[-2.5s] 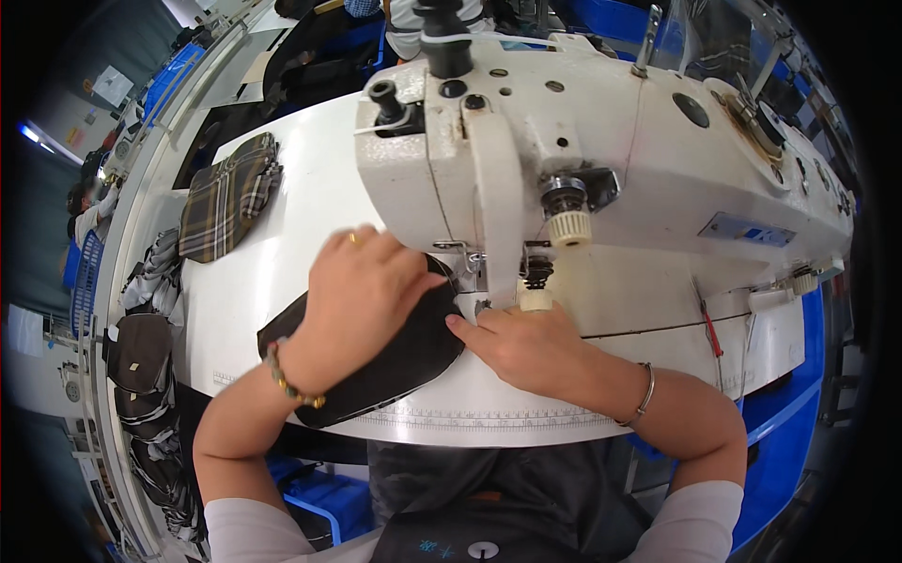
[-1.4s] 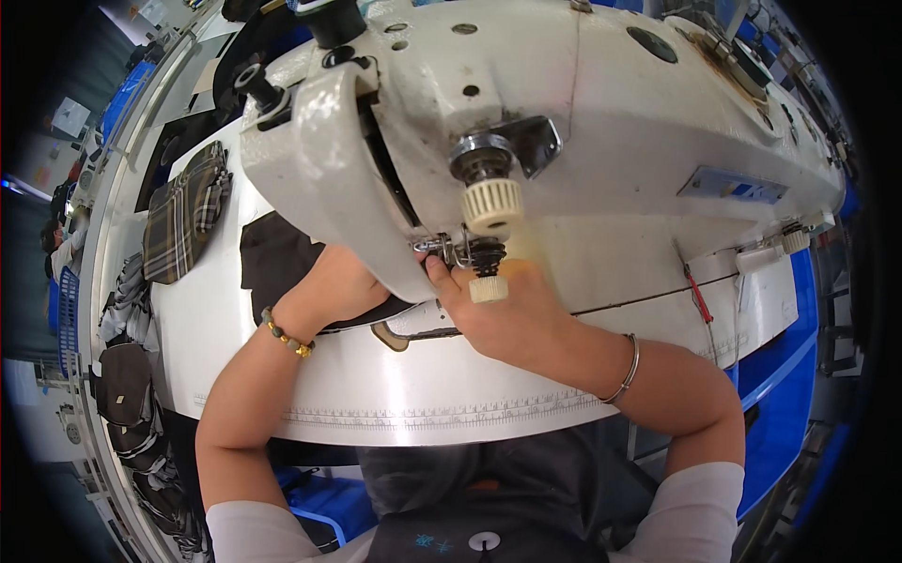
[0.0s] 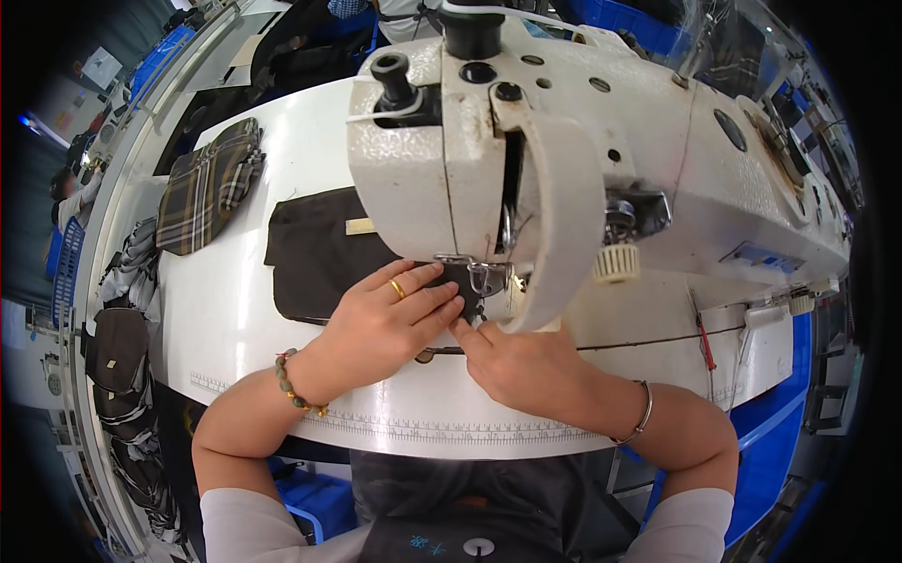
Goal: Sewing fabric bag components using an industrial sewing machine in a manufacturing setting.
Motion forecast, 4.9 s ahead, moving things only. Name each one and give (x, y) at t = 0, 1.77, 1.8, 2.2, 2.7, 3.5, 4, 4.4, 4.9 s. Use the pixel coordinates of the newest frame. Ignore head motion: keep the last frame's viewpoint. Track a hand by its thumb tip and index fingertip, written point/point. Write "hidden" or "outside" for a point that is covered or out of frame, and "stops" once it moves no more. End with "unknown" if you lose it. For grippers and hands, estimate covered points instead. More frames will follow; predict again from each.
dark fabric bag panel with metal tag: (359, 253) (352, 261) (351, 263) (374, 306) (392, 335) (389, 344) (389, 351) (393, 349) (395, 319)
left hand: (428, 328)/(453, 302) (438, 320)/(456, 288) (440, 322)/(456, 288) (455, 354)/(458, 307) (454, 476)/(447, 397) (404, 458)/(409, 447) (401, 465)/(408, 451) (412, 466)/(424, 437) (441, 404)/(460, 354)
right hand: (484, 355)/(464, 323) (508, 317)/(486, 292) (512, 318)/(486, 290) (512, 319)/(489, 290) (510, 323)/(490, 298) (477, 444)/(487, 442) (454, 460)/(449, 456) (458, 467)/(456, 452) (463, 445)/(469, 428)

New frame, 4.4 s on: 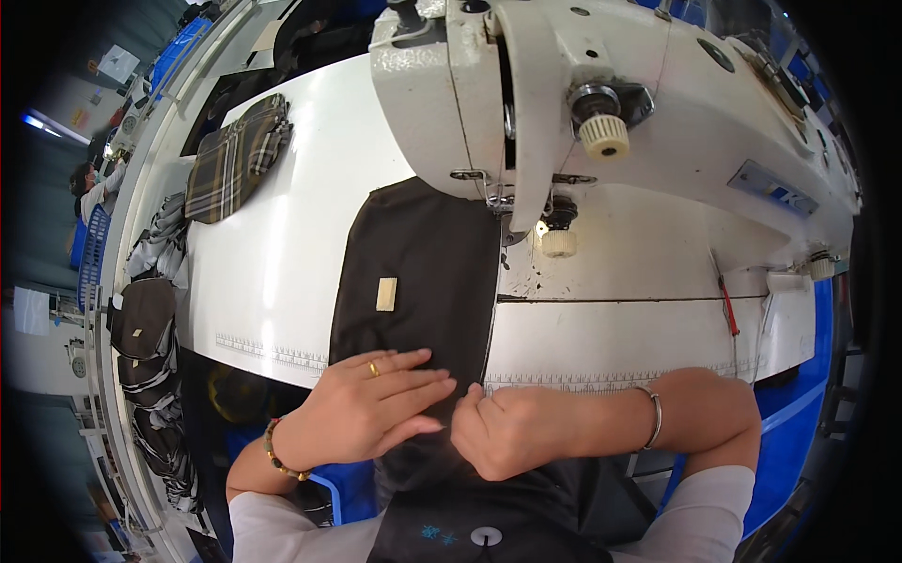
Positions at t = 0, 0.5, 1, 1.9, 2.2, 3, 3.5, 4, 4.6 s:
dark fabric bag panel with metal tag: (417, 298) (423, 266) (409, 281) (425, 263) (415, 247) (412, 225) (413, 223) (384, 205) (382, 226)
left hand: (431, 419)/(445, 388) (464, 358)/(483, 304) (340, 311)/(354, 298) (470, 346)/(494, 304) (474, 313)/(495, 279) (456, 305)/(469, 287) (466, 312)/(477, 293) (474, 271)/(481, 250) (505, 315)/(482, 265)
right hand: (478, 424)/(476, 406) (484, 399)/(490, 381) (487, 389)/(483, 366) (484, 389)/(493, 374) (490, 351)/(498, 338) (521, 297)/(520, 293) (516, 304)/(518, 304) (534, 262)/(540, 263) (539, 260)/(541, 258)

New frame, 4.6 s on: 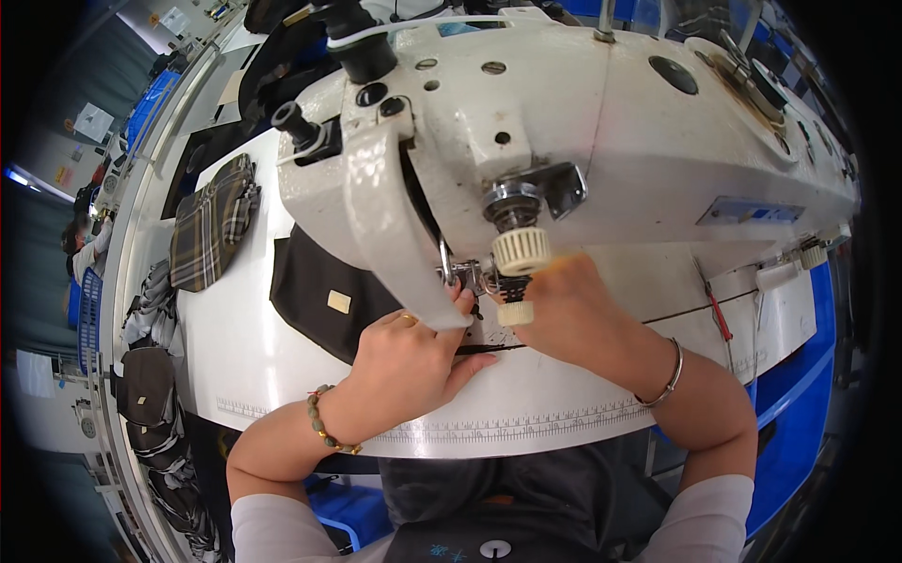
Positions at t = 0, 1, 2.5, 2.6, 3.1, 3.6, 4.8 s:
dark fabric bag panel with metal tag: (352, 293) (365, 299) (778, 507) (781, 505) hidden hidden hidden
left hand: (486, 361)/(456, 315) (462, 351)/(470, 319) (405, 415)/(406, 400) (405, 415)/(406, 400) (403, 409)/(398, 398) (409, 411)/(407, 397) (187, 235)/(198, 235)
right hand: (513, 302)/(515, 301) (511, 312)/(516, 311) (704, 487)/(726, 467) (706, 490)/(726, 469) (700, 472)/(697, 465) (734, 455)/(745, 441) (464, 392)/(486, 388)

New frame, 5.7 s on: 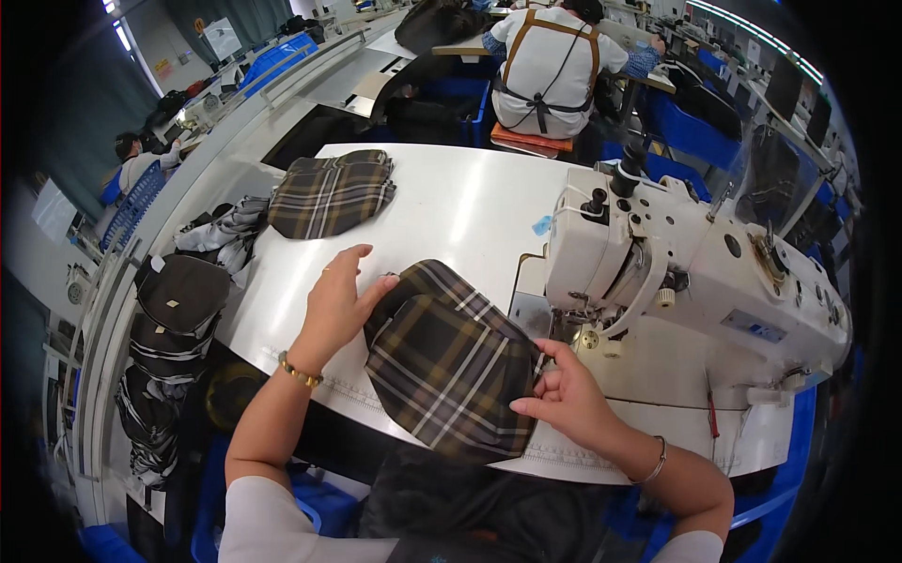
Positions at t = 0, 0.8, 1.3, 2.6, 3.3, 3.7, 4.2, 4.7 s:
plaid fabric panel: (451, 363) (441, 371) (430, 378) (426, 386) (525, 360) (516, 380) (521, 405) (562, 413)
dark fabric bag panel with metal tag: (185, 294) (170, 289) (177, 293) (141, 246) (461, 429) (470, 438) (447, 433) (480, 404)
left hand: (388, 274)/(371, 264) (247, 284)/(230, 271) (182, 281)/(178, 288) (125, 226)/(124, 220) (479, 382)/(480, 342) (475, 412)/(485, 397) (452, 392)/(446, 391) (505, 366)/(487, 362)
right hand: (515, 403)/(530, 349) (527, 404)/(540, 336) (525, 401)/(524, 392) (510, 422)/(500, 398) (524, 400)/(524, 393) (520, 412)/(520, 406) (519, 428)/(509, 421) (535, 392)/(535, 386)

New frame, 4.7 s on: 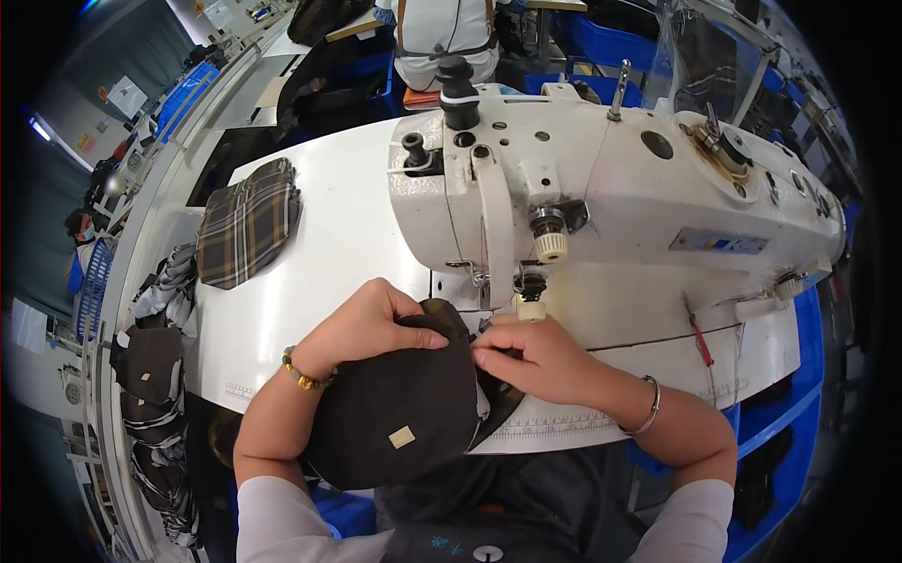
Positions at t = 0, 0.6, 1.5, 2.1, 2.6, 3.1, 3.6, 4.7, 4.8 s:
plaid fabric panel: (496, 394) (433, 335) hidden hidden hidden hidden (466, 338) hidden hidden
dark fabric bag panel with metal tag: (397, 405) (419, 423) (431, 426) (436, 427) (439, 427) (423, 416) (411, 399) stops
left hand: (440, 347)/(422, 346) (433, 381)/(421, 365) (454, 376)/(427, 370) (455, 376)/(459, 363) (463, 383)/(459, 364) (445, 354)/(445, 347) (425, 330)/(423, 327) stops
right hand: (475, 368)/(478, 361) (481, 378)/(499, 370) (481, 371)/(497, 367) (482, 366)/(493, 363) (480, 370)/(492, 364) (480, 376)/(489, 367) (479, 362)/(492, 364) (482, 355)/(489, 349) (481, 355)/(488, 349)

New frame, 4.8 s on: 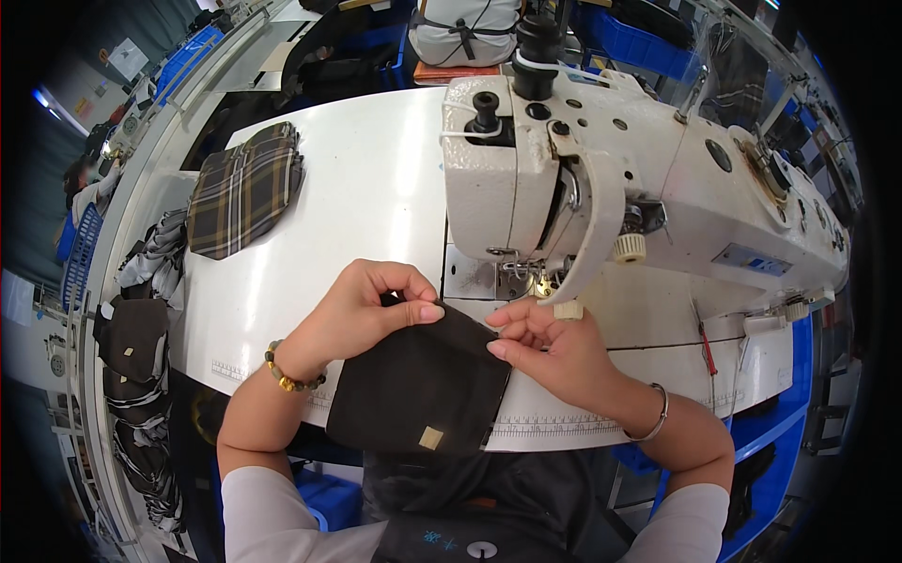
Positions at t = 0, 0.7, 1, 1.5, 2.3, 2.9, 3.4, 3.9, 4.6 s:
plaid fabric panel: hidden (453, 443) (446, 433) (388, 371) (390, 364) (410, 350) (411, 355) hidden hidden
dark fabric bag panel with metal tag: (420, 387) (398, 401) (385, 379) (397, 318) (402, 318) (376, 282) stops
left hand: (437, 312)/(431, 310) (446, 304)/(437, 308) (459, 305)/(447, 302) (489, 245)/(506, 225) (451, 258)/(469, 221) (446, 286)/(460, 273) (470, 293)/(475, 283) (468, 319)/(483, 298) (471, 320)/(481, 295)
right hand: (495, 347)/(501, 341) (489, 381)/(466, 362) (492, 366)/(472, 356) (515, 324)/(499, 299) (510, 329)/(509, 313) (490, 356)/(471, 321) (497, 363)/(470, 324) (495, 365)/(475, 330) (496, 364)/(486, 343)

